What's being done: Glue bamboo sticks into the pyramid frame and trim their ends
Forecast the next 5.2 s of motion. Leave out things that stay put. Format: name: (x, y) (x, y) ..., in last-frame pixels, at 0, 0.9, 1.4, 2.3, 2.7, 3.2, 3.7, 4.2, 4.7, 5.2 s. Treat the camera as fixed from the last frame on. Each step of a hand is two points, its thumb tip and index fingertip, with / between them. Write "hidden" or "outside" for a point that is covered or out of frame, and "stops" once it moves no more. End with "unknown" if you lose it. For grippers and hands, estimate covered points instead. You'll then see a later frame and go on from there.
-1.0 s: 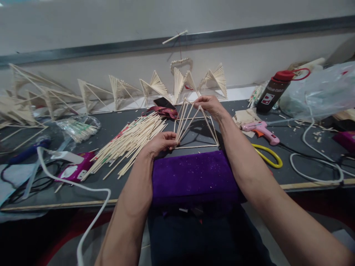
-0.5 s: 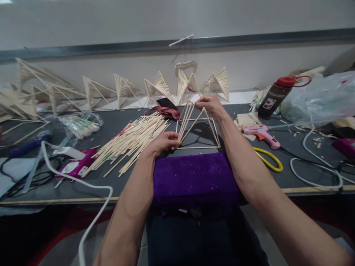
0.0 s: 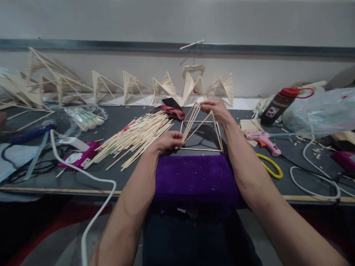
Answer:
pink hot glue gun: (263, 140) (263, 140) (263, 140) (263, 140) (263, 140) (263, 140) (263, 140) (263, 140) (260, 135) (267, 134)
left hand: (186, 145)/(186, 142) (187, 145)/(186, 145) (187, 145)/(186, 144) (197, 123)/(196, 125) (194, 122)/(192, 122) (198, 119)/(195, 119) stops
right hand: (201, 108)/(200, 106) (201, 107)/(202, 107) (201, 107)/(201, 106) (201, 107)/(200, 107) (197, 106)/(197, 106) (205, 97)/(205, 98) (277, 134)/(274, 134) (273, 143)/(276, 144) (268, 143)/(270, 145) (274, 139)/(275, 140)

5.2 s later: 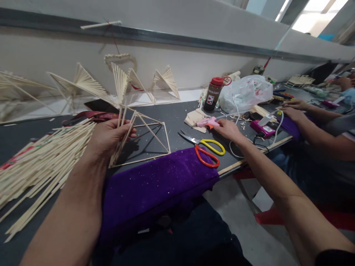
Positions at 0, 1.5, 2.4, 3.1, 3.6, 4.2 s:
pink hot glue gun: (209, 123) (212, 126) (209, 125) (227, 102) (166, 91) (160, 107)
red and yellow scissors: (204, 147) (184, 130) (184, 135) stops
right hand: (215, 126)/(216, 126) (189, 128)/(190, 126) (212, 133)/(215, 131) (221, 118)/(223, 114) (168, 93)/(169, 101) (157, 108)/(158, 111)

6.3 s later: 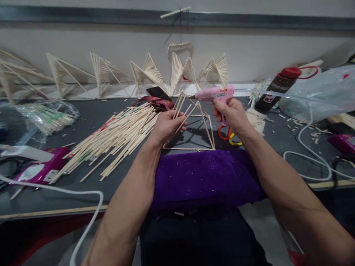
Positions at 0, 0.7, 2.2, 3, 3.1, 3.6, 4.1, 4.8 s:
pink hot glue gun: (216, 96) (218, 95) (251, 130) stops
left hand: (188, 118)/(186, 119) (189, 119)/(186, 119) (188, 113)/(186, 112) (187, 113)/(185, 115) (184, 113)/(184, 117) (174, 133)/(176, 128) (173, 139)/(172, 137) (172, 144)/(172, 140)
right hand: (214, 100)/(215, 110) (216, 100)/(216, 110) (220, 100)/(219, 103) (192, 96)/(194, 98) (195, 94)/(196, 96) (194, 96)/(196, 98) (191, 95)/(192, 97) (197, 91)/(200, 94)

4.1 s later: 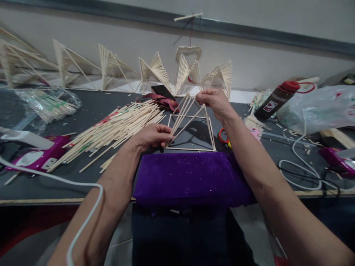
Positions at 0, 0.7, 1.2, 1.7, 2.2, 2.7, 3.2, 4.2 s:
left hand: (175, 138)/(174, 136) (174, 142)/(174, 139) (174, 139)/(175, 142) stops
right hand: (196, 98)/(198, 99) (202, 94)/(205, 97) (195, 98)/(199, 101) (194, 100)/(195, 101) (193, 98)/(194, 99) stops

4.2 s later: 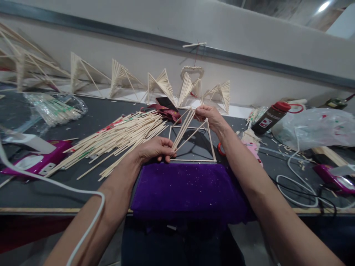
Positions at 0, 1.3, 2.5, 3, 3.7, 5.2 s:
bamboo pyramid frame: (196, 141) (196, 141) (196, 141) (196, 141) (197, 130) (198, 131)
small bunch of bamboo sticks: (184, 129) (185, 129) (186, 129) (184, 130) (183, 122) (193, 128)
left hand: (177, 153)/(175, 153) (179, 155)/(177, 155) (180, 155)/(179, 154) (181, 153)/(179, 152) (182, 149)/(180, 147) (198, 152)/(196, 151)
right hand: (196, 110)/(198, 112) (196, 111)/(200, 113) (198, 111)/(201, 113) (207, 98)/(210, 100) (211, 123)/(214, 133) (201, 146)/(198, 146)

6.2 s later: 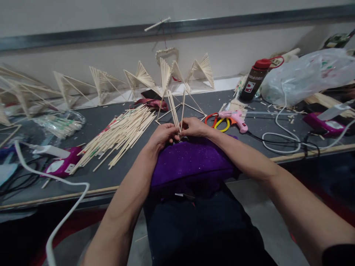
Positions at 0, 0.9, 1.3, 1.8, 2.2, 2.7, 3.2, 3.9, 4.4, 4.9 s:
pink hot glue gun: (235, 118) (235, 118) (235, 118) (235, 118) (235, 118) (234, 117) (237, 109) (208, 126) (204, 128) (203, 127)
right hand: (182, 135)/(180, 129) (181, 134)/(180, 129) (181, 134)/(180, 129) (181, 134)/(181, 128) (189, 122)/(187, 120) (240, 114)/(243, 114) (238, 117)/(241, 117) (208, 136)/(207, 130) (204, 137)/(204, 135) (203, 137)/(204, 136)

